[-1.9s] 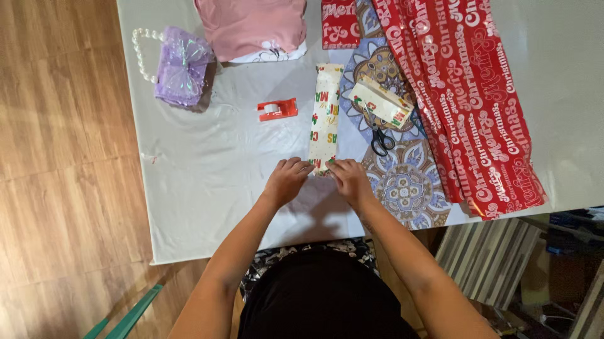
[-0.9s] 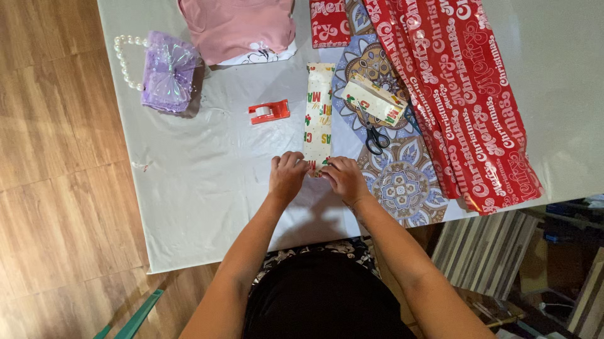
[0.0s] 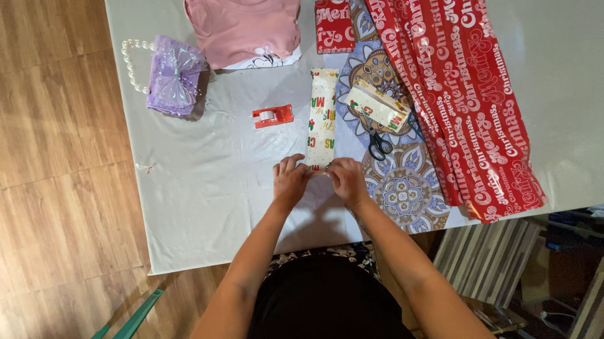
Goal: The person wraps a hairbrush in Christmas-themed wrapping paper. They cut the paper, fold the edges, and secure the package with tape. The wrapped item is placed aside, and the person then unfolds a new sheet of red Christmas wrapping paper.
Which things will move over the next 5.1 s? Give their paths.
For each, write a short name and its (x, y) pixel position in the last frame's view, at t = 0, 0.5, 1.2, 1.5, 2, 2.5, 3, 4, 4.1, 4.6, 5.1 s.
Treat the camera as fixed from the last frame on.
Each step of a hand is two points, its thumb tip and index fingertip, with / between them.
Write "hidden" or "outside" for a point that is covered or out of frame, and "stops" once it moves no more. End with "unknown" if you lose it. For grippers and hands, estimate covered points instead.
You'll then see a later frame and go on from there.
long gift wrapped in cream Christmas paper: (322, 121) (322, 119) (321, 120) (321, 120) (319, 122) (321, 120) (315, 117) (302, 102) stops
left hand: (311, 174)/(308, 170) (311, 173)/(309, 170) (314, 172)/(309, 171) (311, 174)/(303, 169) (329, 202)/(321, 176) (331, 199)/(320, 172) (333, 193)/(319, 168) (325, 180)/(310, 154) (325, 179)/(311, 154) (324, 180)/(310, 155) (317, 171)/(303, 149)
right hand: (330, 174)/(329, 171) (330, 168)/(333, 167) (329, 170)/(333, 170) (330, 171)/(338, 167) (327, 170)/(338, 168) (324, 147)/(339, 146) (320, 143)/(336, 141) (313, 124)/(320, 116) (319, 137)/(326, 130) (315, 151)/(324, 148) (314, 152)/(325, 150)

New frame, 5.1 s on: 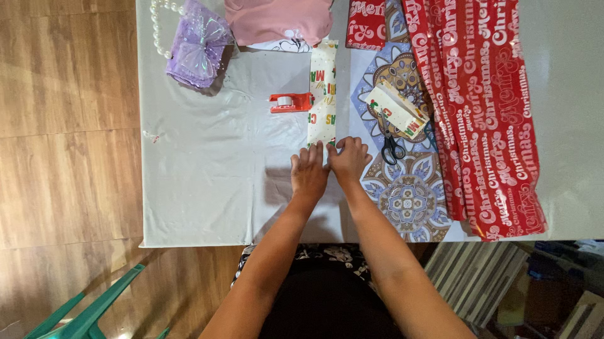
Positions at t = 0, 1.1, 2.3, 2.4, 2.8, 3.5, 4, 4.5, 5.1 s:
left hand: (328, 168)/(318, 143) (327, 177)/(325, 155) (315, 173)/(306, 147) (317, 172)/(305, 147) (325, 170)/(312, 145) (317, 172)/(311, 147) (313, 171)/(312, 160) (312, 172)/(316, 144) (315, 163)/(310, 143)
right hand: (328, 148)/(339, 148) (330, 150)/(326, 146) (318, 163)/(315, 146) (318, 163)/(315, 146) (331, 162)/(332, 143) (331, 167)/(331, 147) (327, 166)/(330, 146) (325, 171)/(328, 144) (325, 166)/(330, 145)

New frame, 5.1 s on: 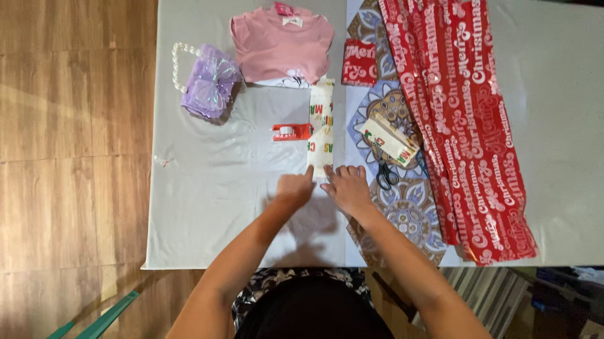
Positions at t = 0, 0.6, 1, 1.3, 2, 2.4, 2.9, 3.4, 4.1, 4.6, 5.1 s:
long gift wrapped in cream Christmas paper: (321, 128) (315, 114) (315, 114) (315, 114) (315, 114) (315, 114) (318, 115) stops
red tape dispenser: (291, 132) (282, 128) (275, 129) (274, 130) (275, 130) (270, 132) stops
left hand: (315, 185)/(310, 166) (281, 134)/(284, 112) (269, 134)/(270, 115) (267, 130)/(287, 116) (272, 136)/(278, 114) (330, 197)/(324, 173) (331, 197)/(323, 174) (331, 195)/(324, 173) stops
right hand: (325, 186)/(328, 167) (299, 127)/(298, 126) (298, 121)/(296, 121) (306, 124)/(303, 124) (312, 109)/(312, 108) (326, 155)/(322, 153) (325, 164)/(324, 163) (325, 162)/(323, 162) (324, 162)/(323, 163) (318, 164)/(326, 164) (326, 159)/(342, 154)

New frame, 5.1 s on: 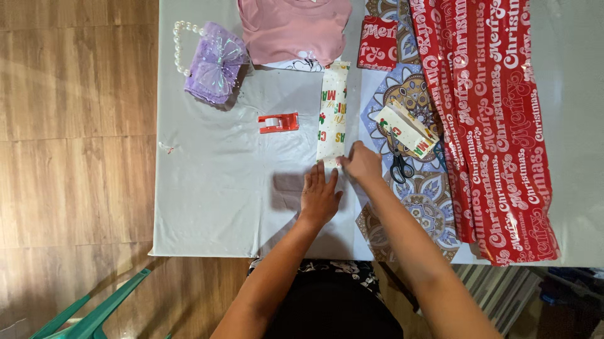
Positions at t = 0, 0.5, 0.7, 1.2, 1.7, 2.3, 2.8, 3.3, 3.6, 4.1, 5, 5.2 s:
long gift wrapped in cream Christmas paper: (332, 115) (338, 118) (338, 119) (340, 122) (345, 139) (387, 183) (335, 209) (343, 185) (350, 173) (357, 178) (387, 189) (384, 176)
left hand: (340, 193)/(333, 168) (331, 186)/(328, 161) (323, 184)/(321, 161) (325, 180)/(315, 169) (318, 149)/(315, 149) (299, 146)/(306, 140) (253, 153)/(269, 148) (235, 150)/(253, 140) (247, 163)/(251, 150) (248, 162)/(253, 161) (351, 209)/(361, 183) (353, 209)/(361, 185)
right hand: (336, 158)/(353, 152) (343, 181)/(335, 161) (341, 180)/(343, 159) (332, 179)/(336, 161) (356, 186)/(349, 174) (453, 163)/(450, 158) (395, 171)/(392, 164) (409, 157)/(399, 150) (419, 151)/(409, 142) (441, 146)/(417, 146) (407, 85)/(404, 92) (407, 69)/(405, 76)

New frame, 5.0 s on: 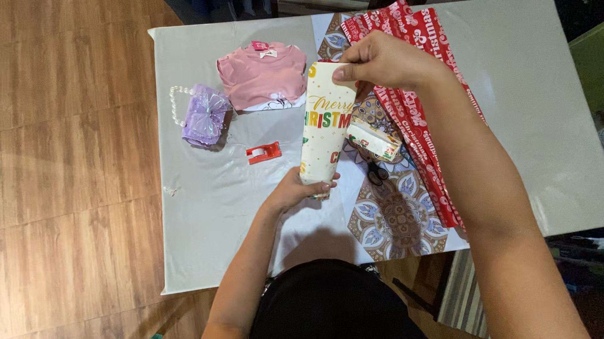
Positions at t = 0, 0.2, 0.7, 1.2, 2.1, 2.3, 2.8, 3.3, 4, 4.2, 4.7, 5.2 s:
long gift wrapped in cream Christmas paper: (327, 127) (327, 126) (343, 110) (333, 120) (332, 121) (323, 118) (336, 120) (338, 124) (328, 121) (326, 121) (324, 138) (324, 144)
left hand: (328, 188)/(333, 169) (330, 187)/(334, 171) (319, 165)/(304, 136) (323, 167)/(322, 162) (320, 177)/(318, 169) (309, 171)/(299, 158) (303, 160)/(306, 150) (280, 157)/(327, 159) (273, 157)/(321, 157) (273, 158)/(320, 158) (272, 166)/(320, 166) (271, 171)/(320, 171)
right hand: (335, 75)/(338, 83) (337, 70)/(340, 77) (321, 131)/(323, 114) (324, 134)/(318, 121) (328, 123)/(326, 113) (322, 137)/(329, 123) (333, 145)/(324, 131) (386, 115)/(341, 117) (376, 109)/(331, 114) (375, 111)/(330, 117) (369, 121)/(325, 125) (368, 122)/(324, 127)

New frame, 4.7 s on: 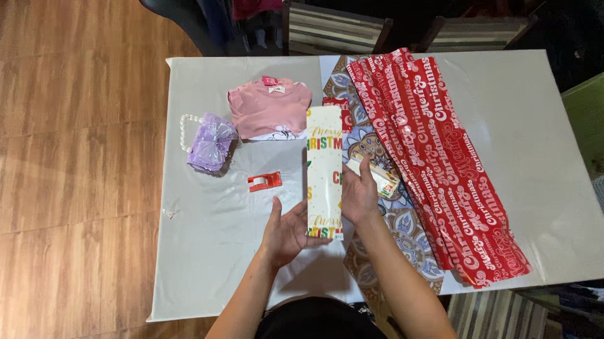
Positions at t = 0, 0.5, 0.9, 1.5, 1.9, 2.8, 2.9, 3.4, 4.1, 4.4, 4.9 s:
long gift wrapped in cream Christmas paper: (325, 172) (324, 178) (323, 179) (324, 188) (325, 182) (363, 117) (366, 117) (359, 123) (364, 119) stops
left hand: (272, 196)/(319, 198) (271, 201)/(319, 203) (272, 205)/(315, 207) (280, 213)/(320, 214) (280, 207)/(318, 208) (336, 150)/(331, 138) (338, 147)/(334, 130) (334, 148)/(334, 129) (294, 159)/(295, 150) (306, 199)/(306, 187) (311, 219)/(309, 208)
right hand: (369, 158)/(326, 159) (368, 159)/(325, 161) (363, 162)/(324, 162) (359, 170)/(323, 171) (358, 164)/(323, 166) (363, 130)/(369, 122) (366, 127)/(374, 119) (362, 131)/(370, 119) (391, 179)/(392, 184) (406, 197)/(408, 192) (393, 183)/(393, 176)

